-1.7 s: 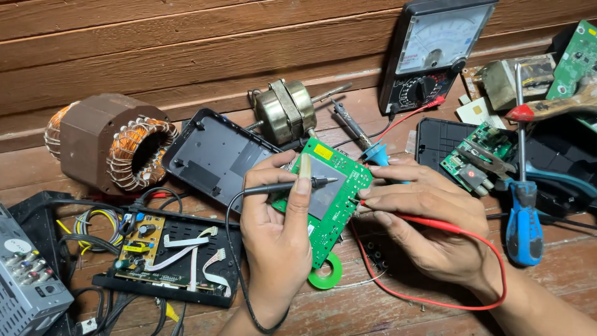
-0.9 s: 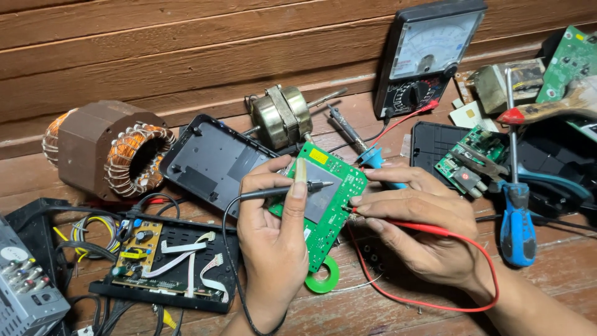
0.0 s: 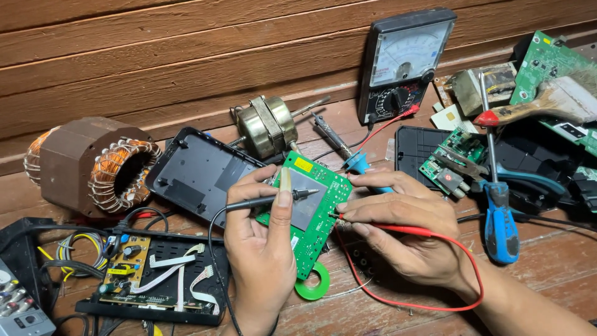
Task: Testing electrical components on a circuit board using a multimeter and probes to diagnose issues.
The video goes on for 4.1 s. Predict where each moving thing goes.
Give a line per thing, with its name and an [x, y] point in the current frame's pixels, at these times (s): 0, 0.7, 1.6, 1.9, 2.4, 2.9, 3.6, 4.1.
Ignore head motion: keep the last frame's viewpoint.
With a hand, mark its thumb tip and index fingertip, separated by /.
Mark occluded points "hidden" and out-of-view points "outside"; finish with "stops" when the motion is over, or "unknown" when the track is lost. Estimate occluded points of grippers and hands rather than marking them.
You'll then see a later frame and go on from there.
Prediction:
green circuit board with a silver plate: [305, 213] [306, 214] [306, 213] [305, 212] [306, 212] [306, 213] [313, 212] [335, 218]
red multimeter probe: [392, 228] [398, 226] [394, 222] [398, 222] [403, 214] [401, 215] [407, 179] [408, 185]
right hand: [357, 226]/[348, 221] [365, 223]/[353, 219] [363, 220]/[351, 214] [364, 217]/[352, 214] [371, 211]/[361, 203] [367, 211]/[358, 205] [379, 200]/[371, 179] [401, 213]/[372, 201]

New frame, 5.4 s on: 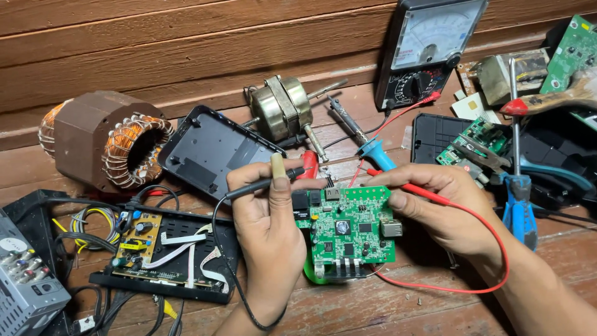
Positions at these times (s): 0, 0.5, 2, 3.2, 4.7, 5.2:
green circuit board with a silver plate: [348, 229] [353, 203] [357, 208] [355, 222] stops
black multimeter probe: [266, 183] [262, 185] [285, 188] [293, 199] [295, 208] [299, 214]
red multimeter probe: [409, 188] [423, 182] [479, 168] [434, 192] [443, 195] [443, 195]
left hand: [277, 175]/[278, 173] [272, 179]/[274, 174] [298, 178]/[298, 181] [308, 188]/[305, 190] [311, 197]/[306, 198] [317, 200]/[310, 203]
right hand: [386, 198]/[368, 184] [395, 195]/[380, 169] [459, 157]/[437, 123] [395, 195]/[393, 189] [402, 192]/[399, 191] [403, 191]/[399, 190]

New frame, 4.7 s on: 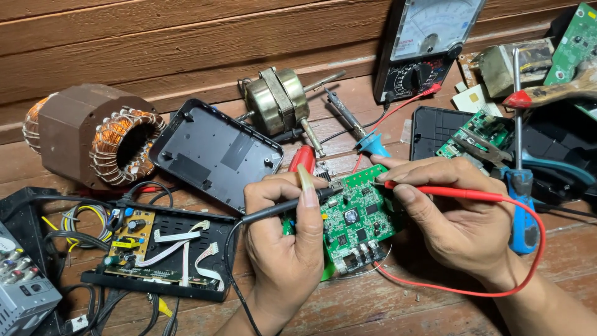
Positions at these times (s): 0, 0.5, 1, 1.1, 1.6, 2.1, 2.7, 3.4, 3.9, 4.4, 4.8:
black multimeter probe: [289, 205] [293, 211] [294, 212] [295, 211] [295, 210] [290, 202] [278, 195] [278, 191] [287, 195] [285, 214] [289, 217]
red multimeter probe: [443, 191] [443, 191] [438, 191] [437, 191] [435, 191] [440, 191] [430, 220] [432, 203] [438, 202] [430, 217] [429, 222]
left hand: [306, 194]/[300, 195] [312, 197]/[305, 200] [314, 199]/[306, 202] [315, 199]/[307, 202] [314, 200]/[306, 201] [305, 191]/[302, 193] [294, 186]/[290, 189] [292, 181]/[290, 185] [301, 186]/[298, 188] [303, 203]/[293, 203] [308, 204]/[298, 207]
right hand: [400, 188]/[397, 187] [402, 187]/[397, 186] [398, 187]/[393, 184] [396, 188]/[393, 185] [397, 189]/[390, 184] [401, 186]/[394, 183] [380, 201]/[385, 189] [390, 194]/[386, 187] [394, 190]/[393, 183] [388, 202]/[387, 191] [383, 205]/[385, 192]

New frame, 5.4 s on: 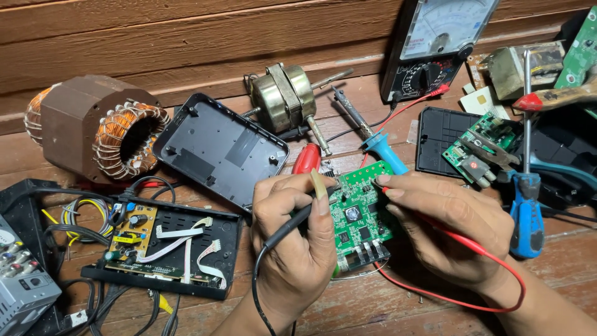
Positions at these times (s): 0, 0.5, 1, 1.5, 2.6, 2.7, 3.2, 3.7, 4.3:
black multimeter probe: [298, 218] [301, 221] [301, 222] [302, 222] [310, 236] [312, 236] stops
red multimeter probe: [437, 226] [439, 232] [439, 232] [435, 230] [435, 214] [435, 214] [432, 213] stops
left hand: [318, 205]/[307, 208] [323, 209]/[309, 211] [321, 208]/[310, 210] [322, 208]/[311, 210] [329, 216]/[319, 215] [329, 218]/[319, 214] [331, 218]/[322, 213] stops

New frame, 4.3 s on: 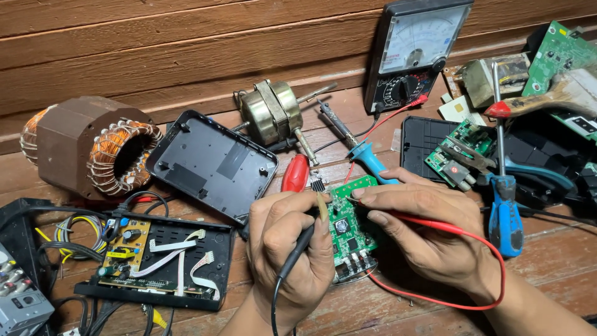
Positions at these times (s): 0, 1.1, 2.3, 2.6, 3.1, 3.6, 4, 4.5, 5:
green circuit board with a silver plate: [341, 229] [339, 231] [341, 231] [342, 229] [342, 228] [343, 228] [345, 229] [348, 229] [352, 237]
black multimeter probe: [301, 245] [291, 247] [294, 248] [294, 248] [307, 254] [309, 255] [311, 254] [309, 254] [288, 242]
red multimeter probe: [411, 218] [426, 226] [422, 226] [425, 217] [420, 203] [416, 209] [415, 209] [414, 209] [408, 216]
left hand: [318, 224]/[307, 224] [311, 229]/[300, 226] [315, 228]/[303, 225] [315, 226]/[306, 227] [322, 229]/[313, 225] [324, 231]/[313, 227] [324, 229]/[316, 228] [326, 229]/[316, 228] [315, 224]/[293, 222]
right hand: [374, 216]/[367, 202] [383, 212]/[383, 200] [376, 211]/[375, 201] [385, 208]/[382, 200] [383, 204]/[379, 192] [378, 208]/[370, 196] [378, 207]/[367, 196] [376, 208]/[366, 197] [372, 218]/[366, 205]

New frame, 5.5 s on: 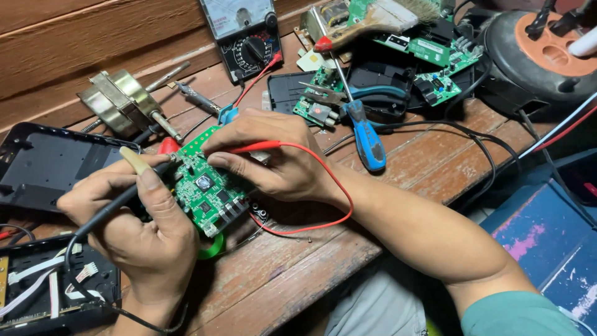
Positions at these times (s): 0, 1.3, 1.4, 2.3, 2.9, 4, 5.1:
green circuit board with a silver plate: [204, 186] [231, 157] [237, 155] [214, 152] [210, 170] [208, 180] [207, 183]
black multimeter probe: [123, 199] [140, 171] [158, 170] [150, 171] [133, 179] [132, 183] [133, 185]
red multimeter probe: [245, 148] [271, 102] [275, 96] [263, 125] [265, 127] [263, 137] [272, 133]
left hand: [143, 175]/[131, 180] [150, 160]/[159, 151] [168, 160]/[182, 147] [147, 160]/[163, 144] [130, 169]/[163, 157] [143, 170]/[153, 176] [145, 169]/[152, 170]
right hand: [213, 161]/[206, 151] [241, 109]/[234, 105] [246, 105]/[240, 98] [231, 132]/[222, 123] [235, 131]/[230, 129] [232, 138]/[230, 138] [240, 131]/[239, 134]

